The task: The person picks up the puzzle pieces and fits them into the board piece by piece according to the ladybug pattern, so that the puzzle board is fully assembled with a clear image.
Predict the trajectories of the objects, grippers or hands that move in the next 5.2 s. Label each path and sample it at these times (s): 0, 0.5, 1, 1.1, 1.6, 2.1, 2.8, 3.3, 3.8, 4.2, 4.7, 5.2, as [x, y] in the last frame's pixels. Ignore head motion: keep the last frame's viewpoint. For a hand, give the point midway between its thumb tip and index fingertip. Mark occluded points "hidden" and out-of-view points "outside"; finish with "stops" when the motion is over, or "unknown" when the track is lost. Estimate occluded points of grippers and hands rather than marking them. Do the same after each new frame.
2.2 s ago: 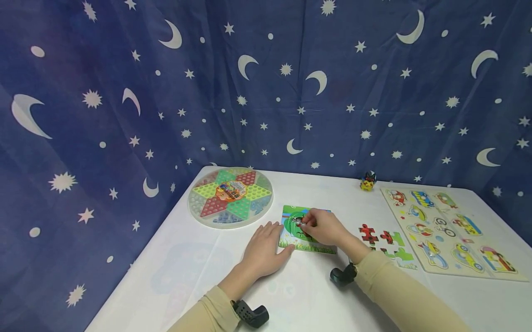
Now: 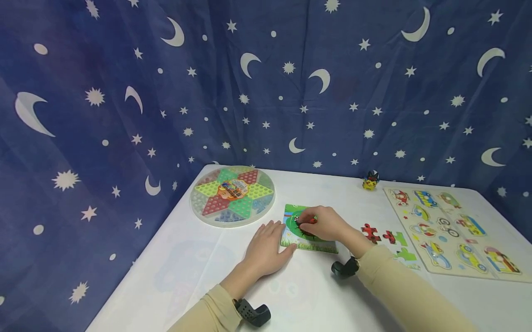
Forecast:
red spotted puzzle piece: [371, 232] [371, 232] [371, 232] [371, 232] [371, 232] [371, 230] [371, 225] [364, 223] [348, 222] [330, 222] [319, 222] [311, 220]
right hand: [299, 224] [323, 226] [341, 226] [345, 226] [362, 226] [366, 232] [364, 227] [362, 221] [347, 218] [329, 218] [319, 219] [313, 218]

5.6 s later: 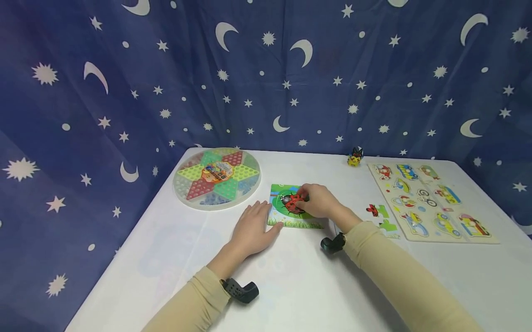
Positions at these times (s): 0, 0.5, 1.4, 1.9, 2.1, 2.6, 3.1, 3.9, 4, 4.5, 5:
right hand: [296, 199] [296, 201] [299, 200] [321, 196] [328, 196] [343, 200] [359, 201] [373, 214] [373, 214] [369, 213] [363, 211]

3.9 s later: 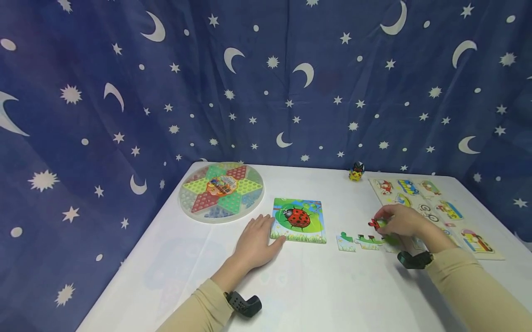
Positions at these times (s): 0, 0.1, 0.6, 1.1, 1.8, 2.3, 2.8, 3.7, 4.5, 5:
red and green puzzle piece: [378, 224] [378, 224] [373, 223] [368, 221] [356, 216] [340, 215] [327, 219] [316, 219] stops
right hand: [375, 226] [375, 227] [371, 226] [365, 223] [355, 215] [339, 214] [328, 217] [316, 218] [311, 219] [309, 219]

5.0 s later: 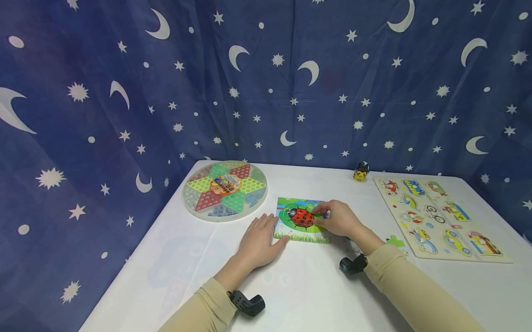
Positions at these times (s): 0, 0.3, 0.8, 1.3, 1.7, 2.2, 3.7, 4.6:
white and green corner puzzle piece: [350, 243] [350, 243] [350, 243] [350, 243] [350, 243] [351, 243] [341, 232] [334, 227]
right hand: [313, 219] [314, 220] [314, 219] [325, 222] [338, 229] [343, 235] [337, 231] [331, 224]

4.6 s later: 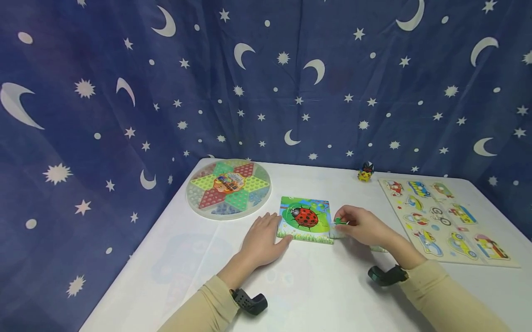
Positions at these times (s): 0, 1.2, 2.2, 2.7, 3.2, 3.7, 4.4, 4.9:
white and green corner puzzle piece: [338, 228] [320, 228] [312, 227] [307, 227] [303, 227] [298, 227] [292, 226] [290, 227]
right hand: [335, 225] [320, 230] [316, 229] [311, 229] [306, 228] [302, 228] [297, 226] [295, 226]

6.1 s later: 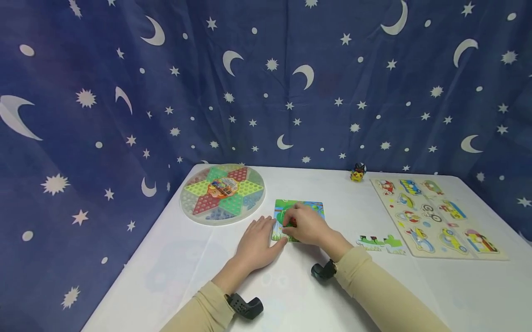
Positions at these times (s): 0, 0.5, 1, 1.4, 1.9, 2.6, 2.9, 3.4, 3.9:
right hand: [283, 228] [281, 230] [283, 229] [283, 229] [298, 223] [326, 225] [335, 227] [348, 234] [365, 245]

